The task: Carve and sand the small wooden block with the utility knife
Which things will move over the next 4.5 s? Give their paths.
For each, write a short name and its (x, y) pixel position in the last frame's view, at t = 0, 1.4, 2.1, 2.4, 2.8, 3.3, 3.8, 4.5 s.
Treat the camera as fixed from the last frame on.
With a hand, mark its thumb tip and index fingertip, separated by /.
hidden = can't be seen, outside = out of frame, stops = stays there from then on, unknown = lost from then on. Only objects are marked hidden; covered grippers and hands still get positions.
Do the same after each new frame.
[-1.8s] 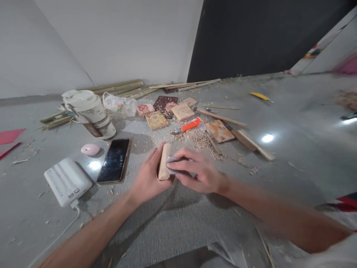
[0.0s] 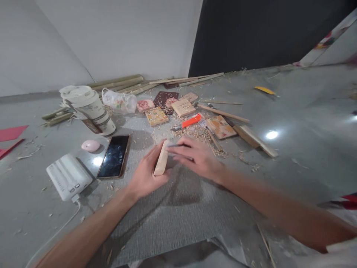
folded grey sandpaper: (173, 148) (167, 160) (169, 170) (170, 172) (172, 165) (177, 150) (170, 174) (171, 169)
left hand: (169, 169)/(171, 143) (170, 172)/(175, 151) (174, 171)/(176, 149) unknown
right hand: (175, 161)/(165, 154) (173, 167)/(160, 158) (173, 173)/(159, 164) (173, 173)/(159, 163) (174, 169)/(159, 162) (175, 160)/(162, 150) (173, 182)/(157, 175) (174, 172)/(160, 162)

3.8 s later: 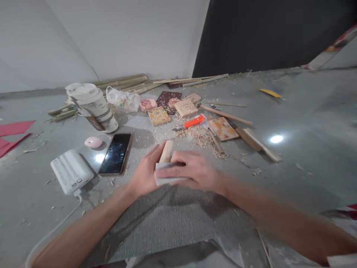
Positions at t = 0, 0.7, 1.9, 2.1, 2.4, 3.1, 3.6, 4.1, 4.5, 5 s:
folded grey sandpaper: (169, 174) (170, 169) (179, 151) (171, 168) (170, 168) (174, 161) (177, 155) (174, 170) (176, 154) (176, 157)
right hand: (172, 182)/(157, 175) (174, 172)/(160, 162) (175, 161)/(162, 151) (173, 171)/(157, 163) (173, 168)/(158, 158) (175, 166)/(160, 159) (176, 161)/(161, 151) (175, 168)/(159, 160) (176, 162)/(161, 154) (176, 163)/(161, 153)

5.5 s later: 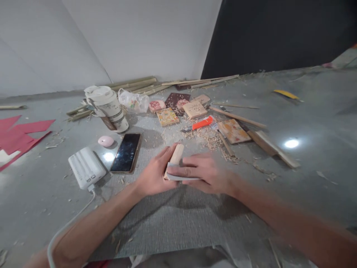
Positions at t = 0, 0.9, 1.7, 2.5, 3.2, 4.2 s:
small pale wooden block: (175, 160) (168, 157) (170, 160) stops
folded grey sandpaper: (181, 175) (188, 152) (185, 161) (181, 171) (188, 156) (189, 154)
left hand: (179, 177)/(183, 146) (176, 167)/(179, 144) (177, 172)/(181, 144) (177, 173)/(181, 144) (178, 170)/(180, 143) (179, 171)/(180, 143)
right hand: (185, 174)/(168, 165) (186, 159)/(172, 149) (184, 166)/(169, 154) (184, 172)/(168, 162) (184, 162)/(170, 152) (186, 161)/(171, 153)

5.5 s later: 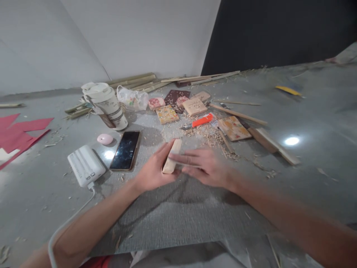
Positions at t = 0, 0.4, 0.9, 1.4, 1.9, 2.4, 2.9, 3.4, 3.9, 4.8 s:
folded grey sandpaper: (184, 162) (182, 167) (181, 170) (187, 153) (188, 153) (182, 164) (184, 159) (181, 166) (181, 165) (182, 161)
right hand: (184, 166)/(168, 154) (183, 171)/(167, 159) (183, 174)/(167, 164) (186, 159)/(170, 151) (185, 158)/(171, 148) (184, 169)/(167, 158) (185, 165)/(168, 157) (184, 170)/(166, 164) (185, 168)/(167, 162) (184, 166)/(168, 155)

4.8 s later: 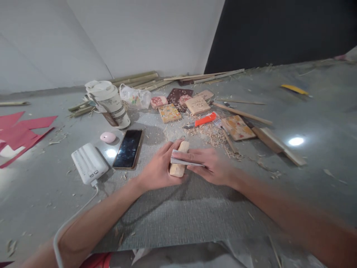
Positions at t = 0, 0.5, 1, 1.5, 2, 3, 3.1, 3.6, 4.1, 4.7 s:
folded grey sandpaper: (186, 161) (182, 162) (183, 166) (191, 152) (192, 149) (187, 175) (192, 155) (193, 147) (185, 181) (193, 146)
left hand: (184, 173)/(189, 142) (182, 173)/(187, 142) (179, 173)/(185, 141) (178, 169)/(183, 137) (178, 171)/(184, 141) (178, 173)/(184, 143) (177, 174)/(185, 146) (176, 172)/(183, 145) (184, 175)/(185, 144) (179, 170)/(184, 146)
right hand: (187, 166)/(172, 155) (187, 167)/(170, 158) (188, 169)/(170, 162) (191, 156)/(175, 150) (192, 154)/(178, 146) (190, 171)/(174, 165) (191, 159)/(177, 154) (192, 153)/(179, 146) (189, 173)/(172, 170) (191, 153)/(177, 146)

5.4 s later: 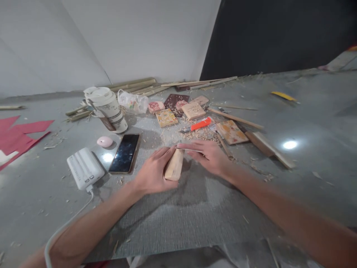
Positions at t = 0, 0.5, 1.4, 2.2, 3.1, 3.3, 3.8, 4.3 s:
small pale wooden block: (175, 164) (172, 162) (167, 163) (165, 161) stops
folded grey sandpaper: (190, 150) (182, 175) (178, 151) (168, 171) (173, 158) (176, 146) (186, 139) (189, 140)
left hand: (175, 177)/(182, 151) (176, 176)/(181, 150) (172, 172)/(177, 153) (172, 171)/(175, 153) (169, 171)/(172, 157) (168, 170)/(173, 150) (170, 170)/(176, 149) (171, 170)/(176, 148)
right hand: (187, 156)/(175, 150) (185, 171)/(169, 163) (184, 157)/(168, 145) (179, 165)/(162, 153) (173, 162)/(161, 151) (173, 146)/(172, 155) (189, 132)/(181, 141) (184, 141)/(182, 146)

